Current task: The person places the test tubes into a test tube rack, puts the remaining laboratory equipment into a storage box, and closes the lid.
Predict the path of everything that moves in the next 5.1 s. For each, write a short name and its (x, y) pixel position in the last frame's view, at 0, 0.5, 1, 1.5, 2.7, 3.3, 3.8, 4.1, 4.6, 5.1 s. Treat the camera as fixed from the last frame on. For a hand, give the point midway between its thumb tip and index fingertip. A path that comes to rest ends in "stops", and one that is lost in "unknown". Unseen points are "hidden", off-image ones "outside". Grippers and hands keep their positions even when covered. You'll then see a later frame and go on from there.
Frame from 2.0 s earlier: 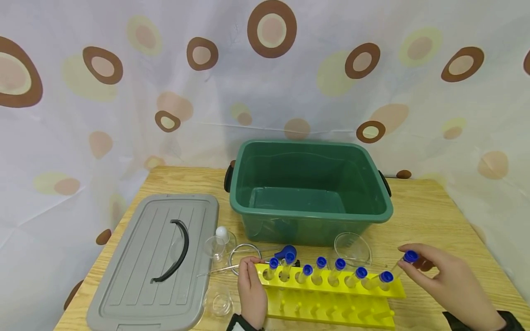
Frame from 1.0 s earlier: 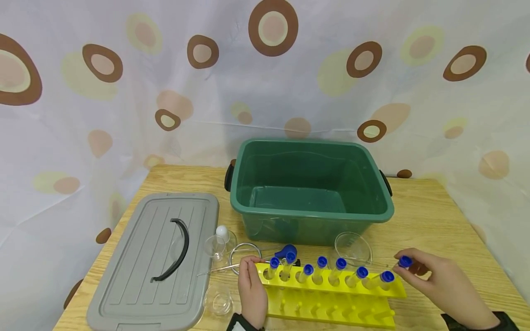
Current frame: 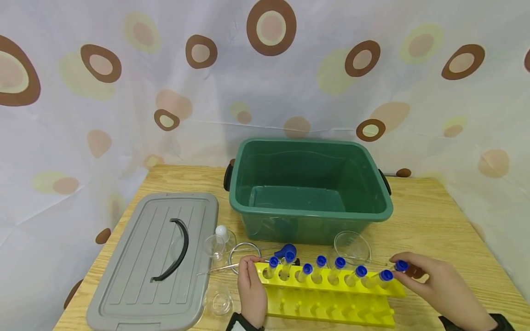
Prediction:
test tube with blue cap: (395, 271) (397, 274) (397, 281) (397, 281) (401, 282) (426, 281) (447, 282) (458, 282) (471, 283) (474, 280)
yellow test tube rack: (330, 293) (330, 293) (330, 293) (330, 293) (333, 295) (352, 300) (368, 304) (376, 304) (386, 305) (390, 305)
left hand: (262, 255) (262, 255) (262, 255) (262, 255) (266, 259) (286, 269) (304, 277) (308, 265) (298, 211) (296, 209)
right hand: (391, 265) (394, 264) (401, 271) (353, 314) (308, 302) (329, 309) (341, 309) (351, 309) (362, 309) (365, 306)

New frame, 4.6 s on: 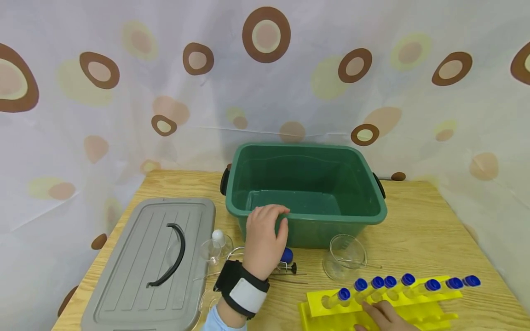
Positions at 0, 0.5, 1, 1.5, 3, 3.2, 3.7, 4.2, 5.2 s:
test tube with blue cap: (463, 283) (466, 280) (466, 248) (464, 217) (447, 175) stops
yellow test tube rack: (382, 307) (386, 306) (396, 289) (410, 271) (418, 231) stops
green plastic storage box: (304, 194) (304, 194) (304, 194) (304, 194) (306, 196) (306, 197) (309, 200) (320, 212) (318, 211)
glass beaker with stirring rod: (344, 257) (344, 257) (344, 257) (344, 257) (344, 257) (344, 257) (345, 266) (364, 291) (367, 234)
right hand: (358, 312) (361, 309) (388, 298) (414, 277) unknown

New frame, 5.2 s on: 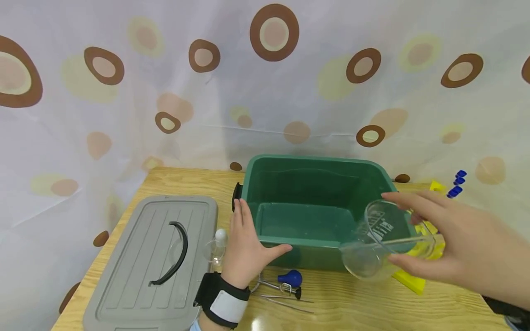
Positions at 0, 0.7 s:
glass beaker with stirring rod: (379, 239) (286, 193)
right hand: (383, 227) (293, 181)

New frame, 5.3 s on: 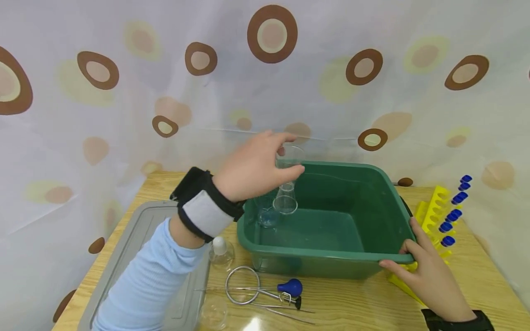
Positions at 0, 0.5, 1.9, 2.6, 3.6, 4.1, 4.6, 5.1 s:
conical measuring glass: (287, 180) (307, 187) hidden hidden (295, 201) stops
glass alcohol lamp with white cap: (221, 252) (221, 252) hidden hidden (224, 249) (226, 250) (228, 250) (207, 225)
left hand: (304, 156) (320, 173) (305, 198) (308, 178) (237, 244) (237, 244) (239, 244) (220, 221)

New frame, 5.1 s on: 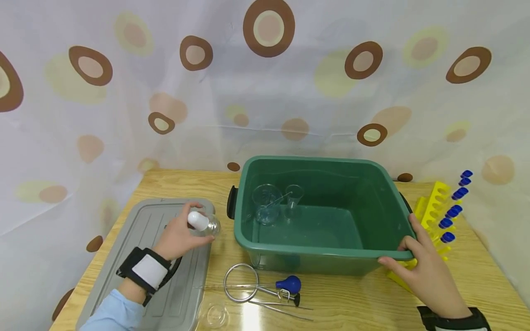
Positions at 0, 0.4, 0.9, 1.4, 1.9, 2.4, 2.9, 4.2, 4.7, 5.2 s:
glass alcohol lamp with white cap: (204, 223) (199, 197) (258, 178) (328, 183) (329, 199) (324, 211) (324, 214) (322, 208) hidden hidden
left hand: (218, 219) (214, 193) (272, 176) (337, 183) (338, 200) (330, 213) (329, 215) (326, 209) (325, 204) (346, 185)

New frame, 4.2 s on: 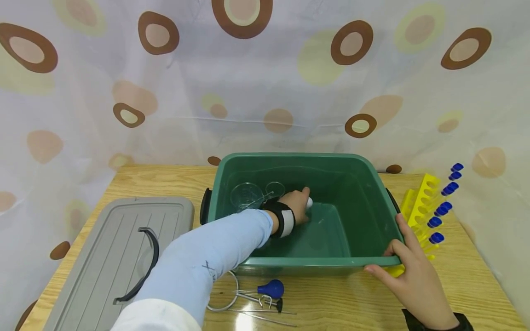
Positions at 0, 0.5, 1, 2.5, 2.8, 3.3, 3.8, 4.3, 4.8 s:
glass alcohol lamp with white cap: (307, 206) hidden hidden (297, 209) (297, 209) (297, 209) (297, 209) (297, 209) hidden
small clear glass flask: (190, 323) (190, 323) (190, 323) (188, 323) (190, 324) (189, 323) (213, 330) (270, 287) (332, 229)
left hand: (312, 206) (311, 201) (332, 183) (209, 309) (207, 315) (206, 314) (240, 318) (294, 285) (345, 229)

